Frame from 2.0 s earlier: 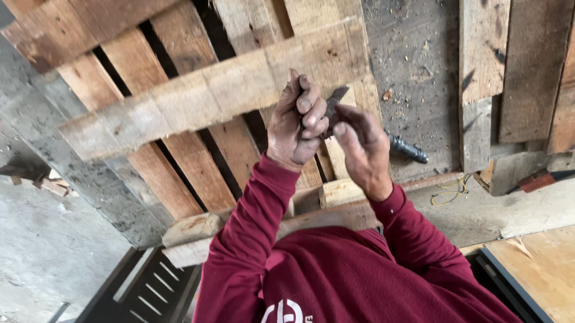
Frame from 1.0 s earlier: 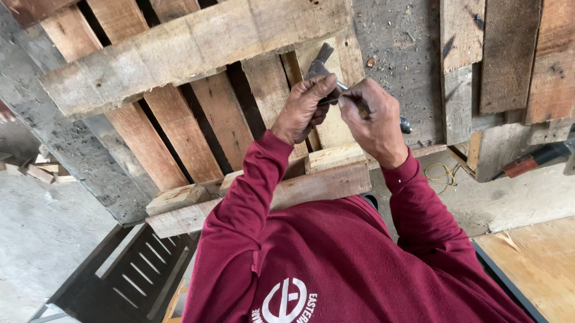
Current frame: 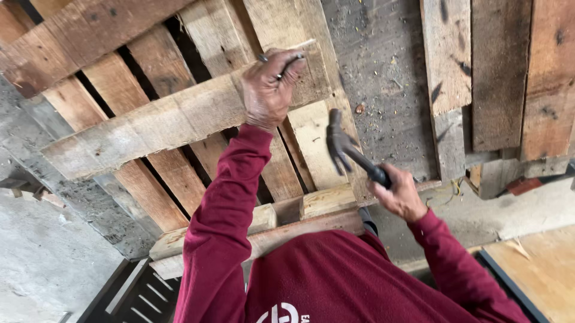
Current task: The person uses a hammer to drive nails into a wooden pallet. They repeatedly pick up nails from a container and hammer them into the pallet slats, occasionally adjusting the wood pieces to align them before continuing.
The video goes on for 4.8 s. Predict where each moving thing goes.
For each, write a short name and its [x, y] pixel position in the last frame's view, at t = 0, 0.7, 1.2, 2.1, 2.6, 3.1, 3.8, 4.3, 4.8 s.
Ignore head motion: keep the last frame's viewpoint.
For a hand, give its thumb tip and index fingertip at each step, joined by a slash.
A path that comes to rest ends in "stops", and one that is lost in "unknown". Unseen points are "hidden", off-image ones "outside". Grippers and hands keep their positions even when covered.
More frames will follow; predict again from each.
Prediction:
claw hammer with black grip: [354, 156] [381, 121] [392, 131] [356, 120] [441, 145] [475, 155] [562, 258] [544, 237] [424, 131]
bunch of steel nails: [280, 72] hidden hidden hidden hidden hidden hidden hidden [264, 60]
steel nail: [296, 58] [314, 51] [319, 49] [301, 64] [318, 60] [318, 60] [318, 60] hidden hidden
left hand: [302, 59]/[299, 56] [315, 56]/[313, 50] [319, 55]/[317, 52] [298, 50]/[294, 47] [263, 27]/[267, 30] [265, 35]/[261, 30] [253, 38]/[255, 29] [258, 35]/[247, 19] [249, 47]/[262, 62]
right hand: [368, 181]/[373, 177] [365, 185]/[366, 166] [366, 177]/[368, 172] [353, 167]/[349, 170] [400, 196]/[387, 177] [405, 191]/[391, 180] [392, 163]/[385, 150] [408, 168]/[396, 146] [367, 158]/[367, 149]

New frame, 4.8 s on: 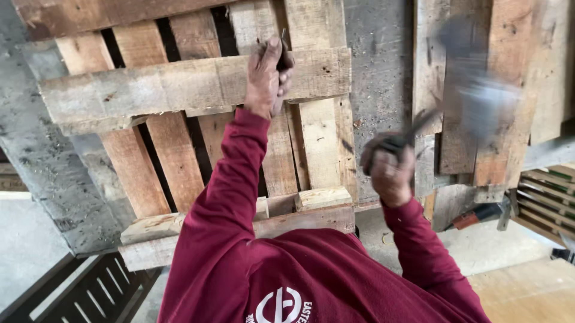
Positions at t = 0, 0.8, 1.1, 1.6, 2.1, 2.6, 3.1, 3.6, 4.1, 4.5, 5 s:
claw hammer with black grip: [431, 115] [363, 113] [355, 113] [397, 83] [400, 64] [376, 81] [330, 101] [171, 147] [158, 143] [161, 140] [138, 246]
bunch of steel nails: [284, 56] hidden hidden [255, 42] [244, 69] [233, 96] [221, 125] [125, 178] [76, 173] [60, 198] [86, 240]
steel nail: hidden [309, 75] [312, 74] [332, 66] hidden hidden hidden hidden hidden hidden hidden
left hand: [275, 41]/[281, 58] [312, 75]/[310, 74] [314, 74]/[311, 73] [265, 34]/[259, 34] [249, 26]/[246, 20] [247, 25]/[250, 20] [201, 117]/[203, 105] [107, 166]/[115, 156] [58, 164]/[69, 158] [62, 194]/[60, 185] [121, 285]/[125, 277]
right hand: [375, 145]/[370, 141] [359, 158]/[359, 161] [366, 152]/[365, 155] [385, 137]/[382, 131] [386, 133]/[376, 136] [380, 137]/[375, 141] [335, 148]/[336, 149] [186, 191]/[198, 184] [165, 173]/[182, 176] [170, 176]/[187, 176] [162, 273]/[177, 263]

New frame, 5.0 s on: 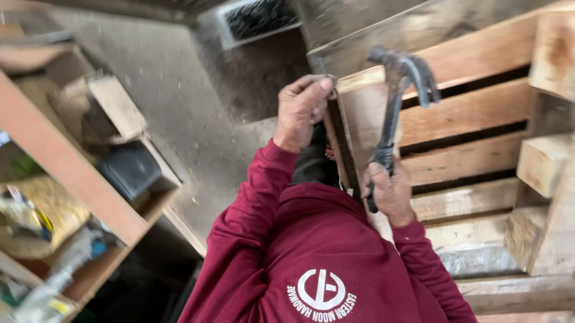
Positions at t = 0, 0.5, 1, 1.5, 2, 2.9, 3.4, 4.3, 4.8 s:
claw hammer with black grip: [393, 115] [379, 119] [391, 139] outside [569, 145] outside outside outside outside
bunch of steel nails: [450, 76] [369, 92] [304, 105] [539, 117] outside outside outside hidden hidden
left hand: [323, 86]/[329, 84] [265, 76]/[272, 80] [293, 84]/[314, 66] [570, 88]/[572, 88] outside outside outside outside outside
right hand: [372, 165]/[369, 165] [358, 168]/[359, 167] [373, 187]/[371, 185] [518, 209]/[508, 203] [534, 179]/[517, 177] outside outside outside outside

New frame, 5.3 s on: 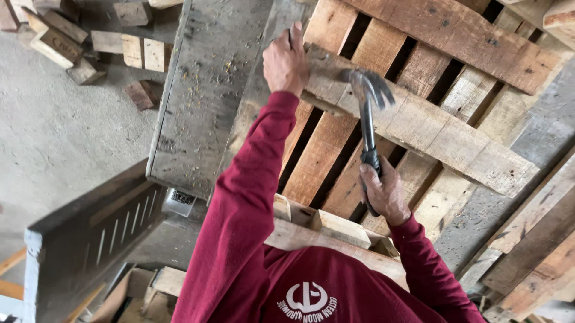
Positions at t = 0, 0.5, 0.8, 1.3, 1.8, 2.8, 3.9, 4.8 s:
claw hammer with black grip: [367, 126] [372, 104] outside outside [454, 156] [374, 141] [427, 154] [480, 162]
bunch of steel nails: hidden hidden hidden hidden [266, 58] [319, 104] [314, 80] hidden
left hand: [297, 26]/[299, 51] [292, 18]/[298, 38] [291, 20]/[290, 38] [285, 22]/[281, 36] [250, 34]/[263, 33] [311, 83]/[311, 95] [335, 85]/[338, 84] [324, 62]/[327, 59]
right hand: [368, 167]/[362, 166] [377, 150]/[378, 143] [490, 201]/[474, 178] [561, 238]/[534, 194] [391, 173]/[381, 158] [363, 182]/[360, 179] [397, 194]/[388, 183] [449, 209]/[419, 182]

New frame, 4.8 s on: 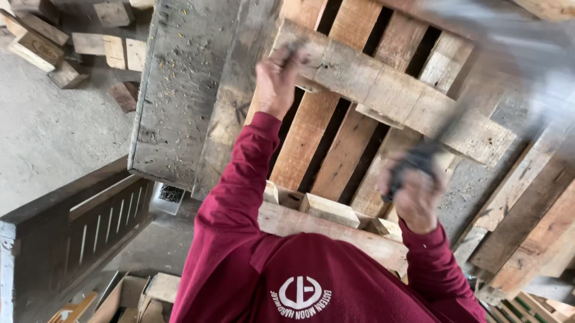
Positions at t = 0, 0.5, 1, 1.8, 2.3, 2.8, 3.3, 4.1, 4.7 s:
claw hammer with black grip: [454, 121] [498, 162] [517, 170] [352, 116] [424, 140] [422, 142] [530, 166] [428, 124] [537, 135]
bunch of steel nails: hidden hidden hidden [273, 41] hidden hidden hidden [367, 28] [363, 22]
left hand: [299, 51]/[302, 48] [266, 6]/outside [264, 5]/outside [288, 37]/[278, 11] [396, 80]/[390, 78] [402, 86]/[397, 73] [399, 70]/[408, 63] [369, 26]/[376, 22] [364, 29]/[370, 30]
right hand: [432, 171]/[402, 150] [467, 187]/[456, 162] [517, 202]/[464, 171] [358, 156]/[358, 159] [408, 179]/[399, 180] [405, 184]/[394, 184] [478, 207]/[470, 187] [431, 169]/[422, 167] [490, 179]/[486, 175]

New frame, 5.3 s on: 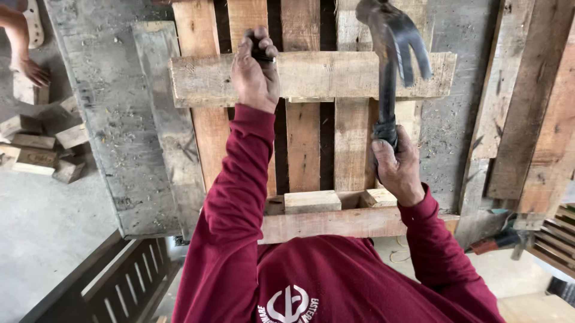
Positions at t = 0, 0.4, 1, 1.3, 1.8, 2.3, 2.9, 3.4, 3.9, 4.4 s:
claw hammer with black grip: [387, 90] [337, 101] [323, 157] [275, 203] [276, 226] [281, 205] [353, 131] [345, 126] [343, 132] [348, 124]
bunch of steel nails: [261, 52] [259, 79] [247, 153] [204, 248] [193, 243] [171, 241] [302, 117] [293, 92] hidden hidden
left hand: [245, 37]/[254, 32] [246, 70]/[248, 56] [226, 145]/[235, 148] [185, 247]/[194, 245] [176, 246]/[182, 240] [150, 240]/[154, 232] [296, 101]/[302, 103] [299, 78]/[298, 75] [314, 56]/[307, 53] [315, 81]/[313, 67]
right hand: [376, 141]/[375, 140] [345, 146]/[344, 146] [334, 198]/[333, 190] [295, 235]/[301, 230] [295, 259]/[298, 251] [293, 238]/[299, 227] [346, 168]/[346, 166] [345, 161]/[341, 162] [341, 164]/[338, 165] [344, 157]/[344, 160]

